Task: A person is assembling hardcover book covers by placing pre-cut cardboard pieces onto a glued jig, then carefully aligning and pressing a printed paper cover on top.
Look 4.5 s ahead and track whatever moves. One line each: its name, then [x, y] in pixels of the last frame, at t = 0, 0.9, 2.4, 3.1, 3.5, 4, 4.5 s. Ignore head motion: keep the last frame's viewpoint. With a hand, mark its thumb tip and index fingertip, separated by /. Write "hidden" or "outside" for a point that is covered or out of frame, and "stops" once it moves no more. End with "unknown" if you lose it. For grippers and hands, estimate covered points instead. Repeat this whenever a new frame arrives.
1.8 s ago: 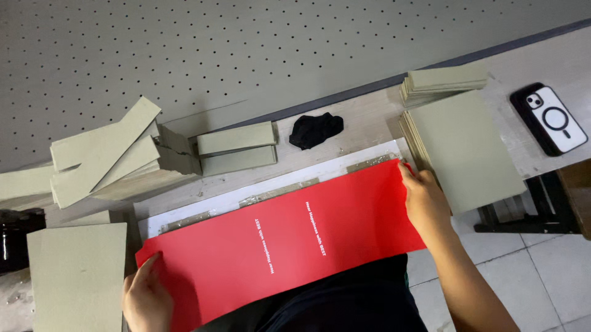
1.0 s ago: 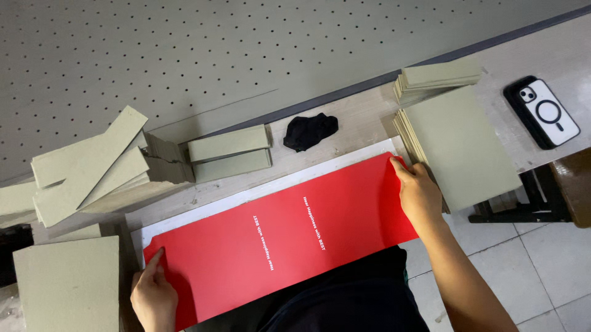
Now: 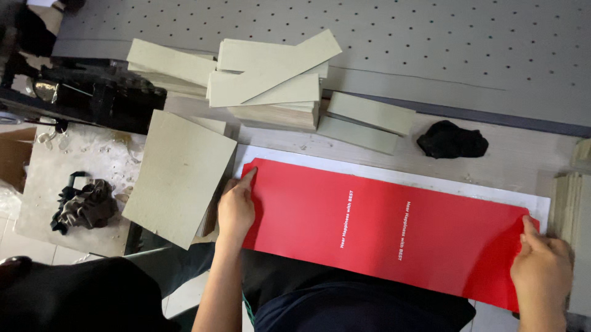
left hand: [241, 194]/[254, 167] [251, 190]/[252, 168] [369, 199]/[380, 170] [293, 222]/[281, 192] [350, 201]/[348, 170] [328, 208]/[320, 181] [284, 249]/[273, 199]
right hand: [529, 241]/[526, 218] [532, 222]/[552, 238] [364, 194]/[392, 163] [452, 240]/[491, 222] [377, 195]/[402, 166] [425, 206]/[456, 190] [445, 284]/[473, 239]

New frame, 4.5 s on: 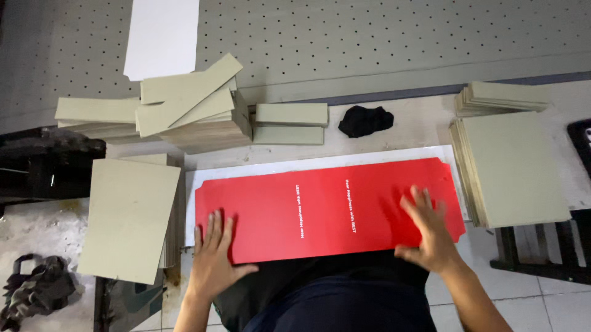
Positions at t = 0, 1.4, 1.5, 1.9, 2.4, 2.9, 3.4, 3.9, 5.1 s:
red printed paper cover: [326, 209] outside outside [552, 19] [552, 19] [552, 19] [552, 19] [552, 19] hidden
large grey cardboard panel: [514, 169] [514, 169] [514, 169] [504, 177] [400, 203] [398, 211] [396, 206] stops
large grey cardboard panel: hidden hidden hidden hidden [513, 170] [513, 170] [513, 170] [509, 172] [254, 220]
left hand: [252, 260]/[229, 215] outside [343, 47]/outside [269, 216]/[265, 186] [262, 223]/[262, 206] [264, 225]/[265, 211] [264, 225]/[266, 212] [242, 228]/[244, 210] [252, 243]/[248, 225]

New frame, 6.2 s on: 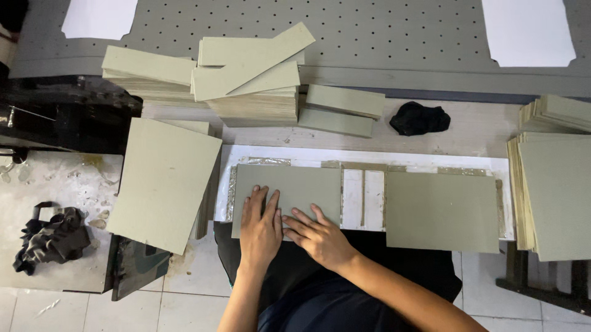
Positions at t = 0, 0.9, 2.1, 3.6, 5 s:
narrow grey cardboard spine strip: [335, 123] [331, 124] [374, 210] [377, 205] [377, 205]
narrow grey cardboard spine strip: hidden hidden [336, 124] [359, 209] [352, 206]
left hand: [278, 210]/[277, 192] [275, 206]/[275, 186] [362, 210]/[372, 202] [324, 219]/[334, 207] [349, 201]/[352, 178]
right hand: [292, 238]/[284, 232] [344, 138]/[341, 125] [371, 222]/[371, 216] [366, 229]/[362, 214] [371, 213]/[374, 187]

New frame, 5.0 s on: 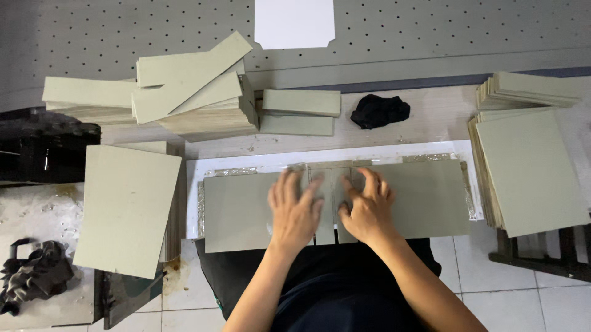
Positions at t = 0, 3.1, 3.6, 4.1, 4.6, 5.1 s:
red printed paper cover: [295, 21] [395, 180] [330, 210] stops
left hand: [319, 201]/[319, 177] [199, 175]/[189, 169] [190, 218]/[200, 187] [197, 210]/[206, 184] stops

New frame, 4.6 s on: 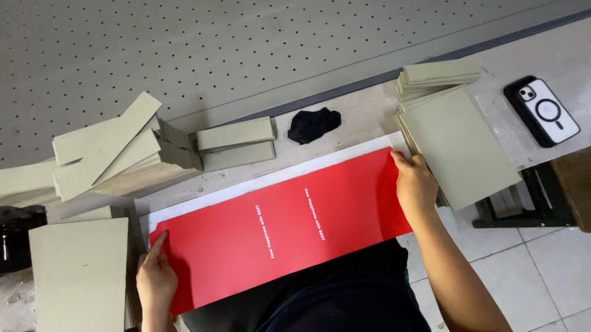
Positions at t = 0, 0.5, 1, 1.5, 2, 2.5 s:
left hand: [158, 260]/[163, 233] [158, 260]/[164, 233] [162, 265]/[167, 232] [160, 265]/[166, 231] [159, 262]/[164, 232] [163, 271]/[165, 233]
right hand: [406, 171]/[394, 154] [407, 174]/[394, 153] [411, 167]/[399, 154] [416, 163]/[406, 153] [418, 162]/[409, 153] [405, 163]/[400, 158]

